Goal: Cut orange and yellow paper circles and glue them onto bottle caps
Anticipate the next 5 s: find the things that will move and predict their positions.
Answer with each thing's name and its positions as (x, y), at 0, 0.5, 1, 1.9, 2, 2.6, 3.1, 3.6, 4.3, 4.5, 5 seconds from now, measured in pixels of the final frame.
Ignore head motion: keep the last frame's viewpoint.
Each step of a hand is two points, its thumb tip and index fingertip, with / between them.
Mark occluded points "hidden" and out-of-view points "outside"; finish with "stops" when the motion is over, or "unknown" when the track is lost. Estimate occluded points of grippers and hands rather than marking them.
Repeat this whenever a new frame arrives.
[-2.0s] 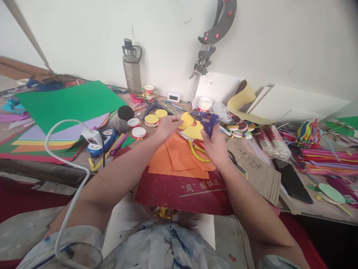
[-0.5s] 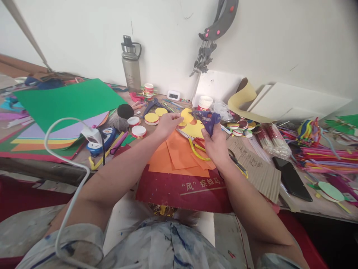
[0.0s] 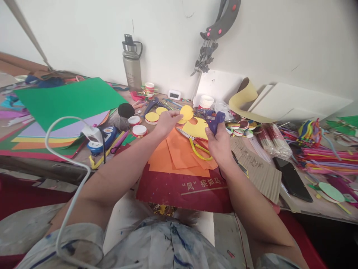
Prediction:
blue hot glue gun: (214, 122) (214, 122) (213, 121) (207, 120) (208, 120) (208, 120) (209, 121) (214, 121) (208, 121) stops

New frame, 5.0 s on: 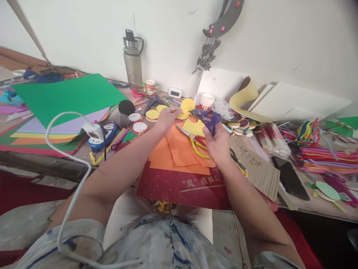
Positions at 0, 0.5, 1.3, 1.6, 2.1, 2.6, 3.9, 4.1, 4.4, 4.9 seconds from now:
blue hot glue gun: (210, 120) (213, 121) (216, 118) (211, 119) (209, 119) (214, 120) (213, 120) (212, 120) (214, 120) (220, 119)
yellow paper circle: (187, 105) (189, 107) (190, 107) (188, 106) (192, 112) (191, 110) (188, 106) (188, 105) (189, 105) (184, 105)
left hand: (184, 109)/(184, 112) (188, 110)/(185, 115) (189, 109)/(186, 114) (185, 110)/(185, 113) (188, 116)/(187, 120) (188, 113)/(188, 117) (184, 109)/(185, 113) (183, 109)/(185, 113) (184, 109)/(183, 114) (179, 109)/(181, 112)
right hand: (203, 127)/(206, 119) (204, 125)/(206, 120) (209, 125)/(211, 116) (203, 127)/(206, 121) (203, 125)/(205, 119) (205, 126)/(208, 117) (205, 127)/(207, 120) (205, 128)/(205, 122) (207, 127)/(207, 121) (209, 124)/(213, 126)

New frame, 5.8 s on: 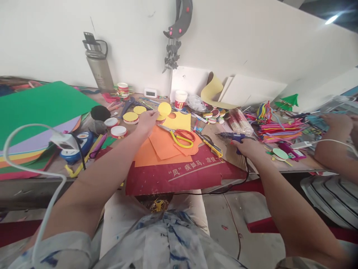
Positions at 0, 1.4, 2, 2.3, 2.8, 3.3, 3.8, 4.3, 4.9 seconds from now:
yellow paper circle: (164, 108) (160, 112) (160, 107) (164, 109) (169, 111) stops
yellow paper circle: (161, 117) (180, 106) (175, 114) (177, 114) (176, 114) (174, 114) stops
left hand: (162, 112)/(161, 115) (163, 113)/(158, 111) (158, 110)/(160, 107) (167, 111)/(161, 103) (169, 112)/(165, 117) (174, 115)/(163, 117) (173, 114)/(162, 117) (172, 112)/(160, 114) (171, 115)/(165, 115)
right hand: (231, 141)/(236, 147) (184, 111)/(183, 112) (178, 119)/(179, 119) (178, 119)/(179, 119) (179, 117)/(179, 118) (176, 118)/(176, 119) (173, 118)/(175, 119) (171, 112)/(173, 118) (172, 112)/(175, 120)

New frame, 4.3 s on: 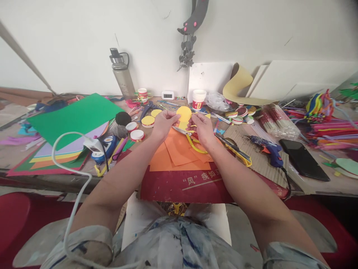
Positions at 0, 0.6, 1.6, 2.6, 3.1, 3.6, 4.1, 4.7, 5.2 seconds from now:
yellow paper circle: (184, 114) (186, 115) (189, 122) (187, 123) (190, 122) (186, 120) stops
left hand: (187, 113)/(175, 116) (186, 116)/(180, 117) (197, 125)/(187, 126) (194, 122)/(187, 127) (197, 128)/(190, 130) (189, 118)/(184, 121) (195, 123)/(189, 125) (194, 123)/(187, 124) (194, 120)/(190, 124)

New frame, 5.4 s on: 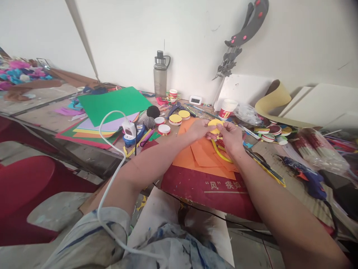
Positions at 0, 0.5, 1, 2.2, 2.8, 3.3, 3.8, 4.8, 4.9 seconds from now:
yellow paper circle: (215, 126) (216, 125) (214, 124) (207, 125) hidden hidden (200, 115) (197, 113) (201, 113)
white cap with red rim: (160, 120) (160, 120) (160, 120) (160, 120) (159, 119) (159, 118) (210, 120) (211, 148) (211, 151)
red cap with yellow inside: hidden hidden hidden hidden hidden hidden (203, 122) (198, 142) (198, 142)
left hand: (223, 126)/(219, 128) (221, 123)/(219, 128) (221, 124)/(214, 127) (208, 126)/(210, 121) unknown
right hand: (216, 122)/(219, 129) (216, 122)/(220, 129) (214, 123)/(219, 125) (211, 119)/(215, 115) (158, 127)/(159, 115) (160, 124)/(160, 112) (205, 128)/(204, 115) (210, 155)/(207, 146) (209, 157)/(206, 148)

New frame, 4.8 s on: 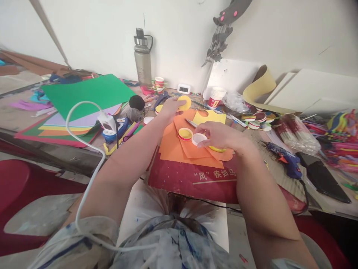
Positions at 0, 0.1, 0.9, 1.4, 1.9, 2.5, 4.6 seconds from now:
yellow paper circle: (184, 102) (187, 102) (199, 117) (192, 124) (197, 116) (200, 110) (185, 100)
red cap with yellow inside: (185, 134) (185, 134) (185, 134) (185, 134) (193, 116) (200, 116) (185, 106)
left hand: (186, 101)/(185, 101) (191, 103)/(188, 102) (196, 115)/(192, 117) (181, 138)/(185, 128) (194, 127)/(198, 111) (201, 116)/(205, 107) (189, 103)/(187, 98)
right hand: (198, 147)/(195, 137) (197, 148)/(194, 139) (194, 127)/(200, 114) (187, 134)/(191, 121) (191, 126)/(194, 109) (193, 117)/(199, 103) (194, 136)/(195, 127)

